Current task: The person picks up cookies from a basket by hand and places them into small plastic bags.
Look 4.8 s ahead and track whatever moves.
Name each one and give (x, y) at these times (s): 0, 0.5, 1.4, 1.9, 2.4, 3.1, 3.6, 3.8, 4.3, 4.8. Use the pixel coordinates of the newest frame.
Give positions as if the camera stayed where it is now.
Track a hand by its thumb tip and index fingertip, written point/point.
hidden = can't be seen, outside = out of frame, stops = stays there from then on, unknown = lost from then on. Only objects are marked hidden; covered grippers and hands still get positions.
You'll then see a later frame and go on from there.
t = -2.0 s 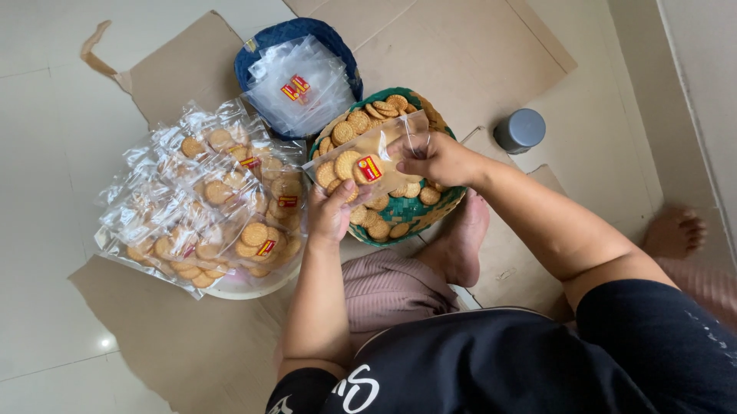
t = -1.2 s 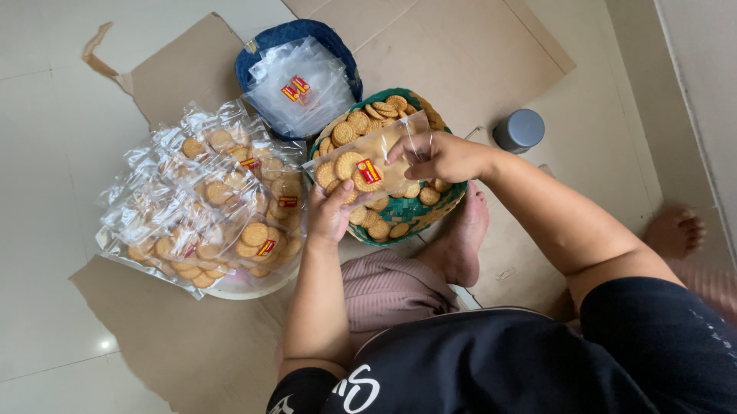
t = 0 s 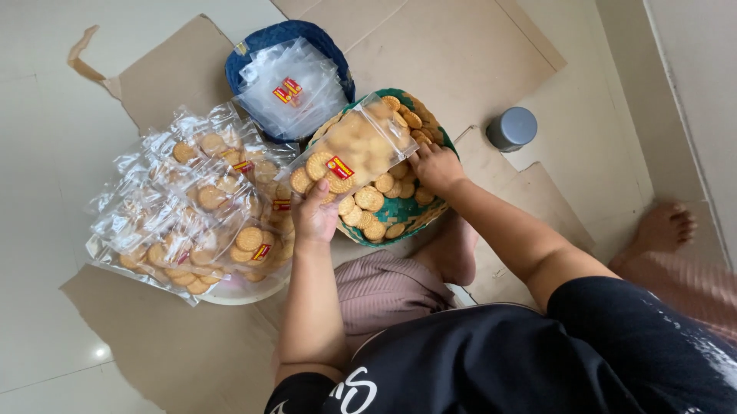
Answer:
clear zip bag with red and yellow label: (349, 154) (351, 156) (363, 174) (369, 173) (369, 168) (343, 148) (342, 148) (342, 147) (349, 149) (362, 155)
round golden cookie: hidden (422, 107) (383, 179) (376, 169) (370, 159) (333, 145) (330, 145) (331, 145) (338, 146) (352, 153)
left hand: (325, 184)/(315, 167) (323, 185)/(317, 171) (343, 190)/(337, 168) (349, 187)/(347, 167) (353, 189)/(346, 168) (325, 179)/(318, 162) (323, 182)/(312, 167) (324, 183)/(314, 168) (327, 183)/(325, 168) (336, 188)/(334, 171)
right hand: (417, 160)/(416, 153) (432, 112)/(441, 92) (411, 182)/(405, 178) (409, 184)/(380, 161) (389, 170)/(387, 160) (418, 102)/(412, 95) (408, 166)/(401, 143) (408, 171)/(402, 146) (432, 106)/(439, 89) (424, 117)/(431, 95)

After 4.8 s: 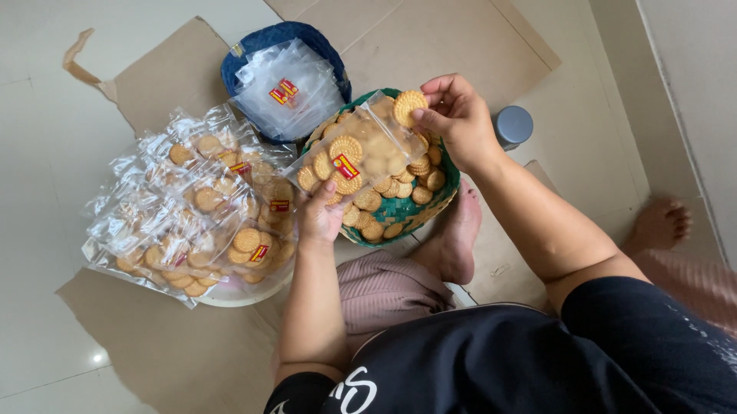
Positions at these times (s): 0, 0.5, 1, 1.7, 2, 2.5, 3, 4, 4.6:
clear zip bag with red and yellow label: (356, 153) (357, 153) (360, 160) (362, 159) (364, 159) (365, 156) (368, 159) (335, 147) (338, 151)
round golden cookie: (346, 151) (348, 149) (356, 156) (360, 149) (364, 150) (364, 148) (369, 151) (323, 142) (326, 147)
round golden cookie: (410, 108) (406, 125) (389, 158) (383, 163) (385, 165) (382, 162) (376, 166) (339, 155) (340, 160)
left hand: (330, 186)/(328, 169) (335, 184)/(325, 164) (337, 186)/(329, 163) (345, 183)/(335, 159) (346, 183)/(338, 161) (344, 180)/(337, 162) (350, 180)/(342, 161) (317, 180)/(304, 166) (319, 182)/(308, 167)
right hand: (418, 113)/(425, 91) (408, 126)/(416, 106) (396, 169)/(381, 149) (391, 153)/(387, 154) (397, 158)/(392, 161) (391, 152)/(394, 147) (395, 159)/(392, 148) (389, 174)/(387, 160) (415, 119)/(417, 105)

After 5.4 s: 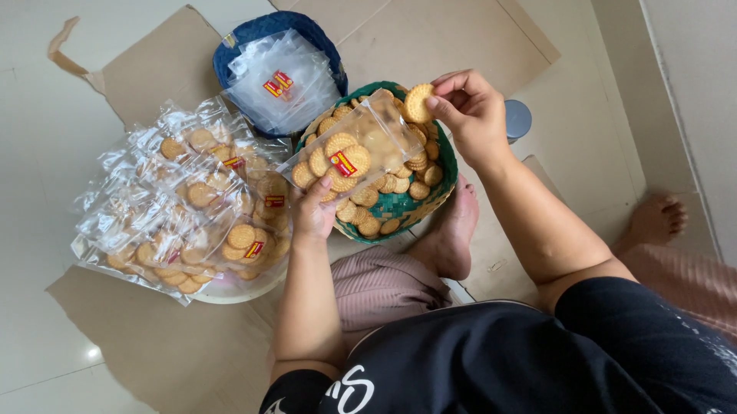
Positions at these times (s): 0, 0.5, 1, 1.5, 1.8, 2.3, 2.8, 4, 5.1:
clear zip bag with red and yellow label: (352, 149) (351, 151) (354, 154) (360, 159) (362, 157) (344, 136) (305, 129) (353, 144) (364, 160)
round golden cookie: (341, 146) (340, 148) (345, 151) (355, 153) hidden hidden hidden hidden hidden
round golden cookie: (355, 160) (354, 161) (357, 166) (364, 167) (368, 169) hidden hidden hidden hidden
round golden cookie: (420, 102) (398, 135) (381, 146) (387, 142) (370, 146) (348, 128) (301, 118) (358, 141) (376, 156)
round golden cookie: hidden hidden hidden hidden hidden hidden hidden (402, 114) (404, 158)
left hand: (326, 182)/(321, 161) (327, 179)/(319, 159) (330, 186)/(323, 164) (336, 184)/(329, 162) (342, 182)/(332, 161) (320, 172)/(322, 158) (289, 161)/(291, 155) (324, 180)/(326, 162) (337, 181)/(331, 161)
right hand: (431, 101)/(440, 93) (406, 140)/(405, 118) (418, 134)/(411, 121) (416, 143)/(403, 137) (409, 145)/(387, 129) (385, 90)/(387, 78) (383, 188)/(380, 163) (413, 117)/(410, 99) (398, 143)/(399, 159)

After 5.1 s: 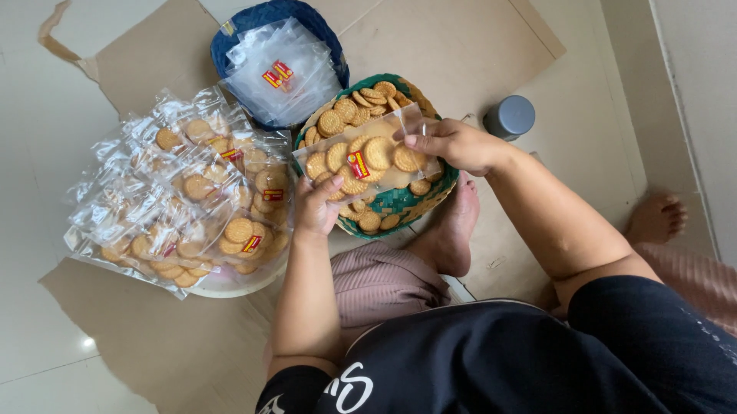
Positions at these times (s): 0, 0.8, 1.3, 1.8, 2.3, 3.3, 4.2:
clear zip bag with red and yellow label: (367, 156) (371, 156) (367, 155) (364, 156) (368, 162) (371, 154) (393, 196)
round golden cookie: (409, 155) (405, 156) (394, 148) (390, 148) (392, 172) (397, 158) (406, 189)
left hand: (339, 177)/(333, 157) (350, 180)/(343, 160) (343, 179)/(335, 155) (340, 179)/(333, 154) (346, 183)/(338, 157) (355, 182)/(348, 159) (376, 211)/(388, 175)
right hand: (403, 140)/(403, 157) (404, 143)/(420, 161) (425, 141)/(420, 125) (425, 171)/(405, 127) (416, 178)/(402, 163) (405, 152)/(406, 126) (426, 165)/(392, 168)

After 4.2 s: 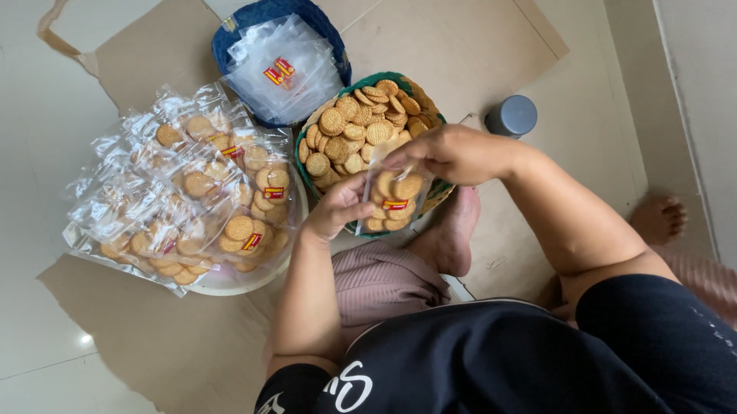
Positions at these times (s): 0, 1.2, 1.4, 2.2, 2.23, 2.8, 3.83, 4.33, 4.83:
clear zip bag with red and yellow label: (394, 193) (376, 200) (379, 197) (361, 185) (361, 184) (360, 196) (376, 194) (339, 188) (243, 219)
left hand: (376, 209)/(388, 173) (361, 170)/(359, 169) (358, 171)/(356, 173) (346, 168)/(348, 170) (344, 167)/(348, 169) (343, 168)/(342, 168) (354, 176)/(355, 176) (289, 223)/(289, 221) (275, 373)/(233, 344)
right hand: (427, 163)/(393, 166) (368, 165)/(371, 164) (373, 168)/(383, 162) (384, 154)/(389, 153) (385, 151)/(389, 151) (352, 164)/(355, 158) (363, 163)/(369, 159) (350, 149)/(349, 152) (243, 184)/(246, 184)

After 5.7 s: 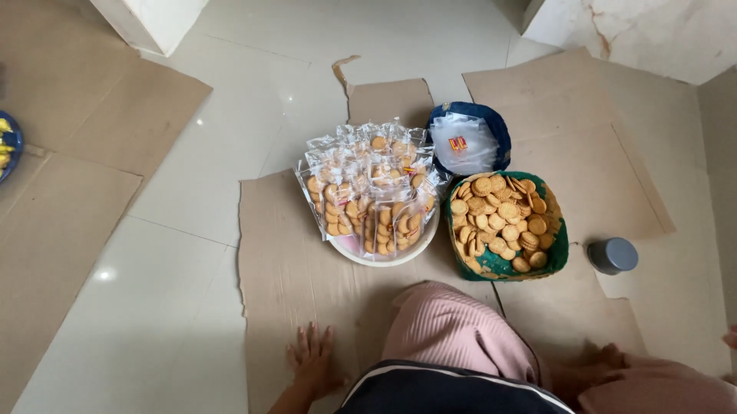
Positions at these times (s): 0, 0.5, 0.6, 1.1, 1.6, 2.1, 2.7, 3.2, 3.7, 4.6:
left hand: (344, 382)/(327, 329) (356, 352)/(324, 323) (358, 348)/(320, 325) (359, 321)/(311, 327) (368, 333)/(323, 333) (379, 340)/(326, 337) (377, 345)/(322, 341) (383, 339)/(327, 341) (389, 345)/(331, 345) (358, 342)/(308, 341)

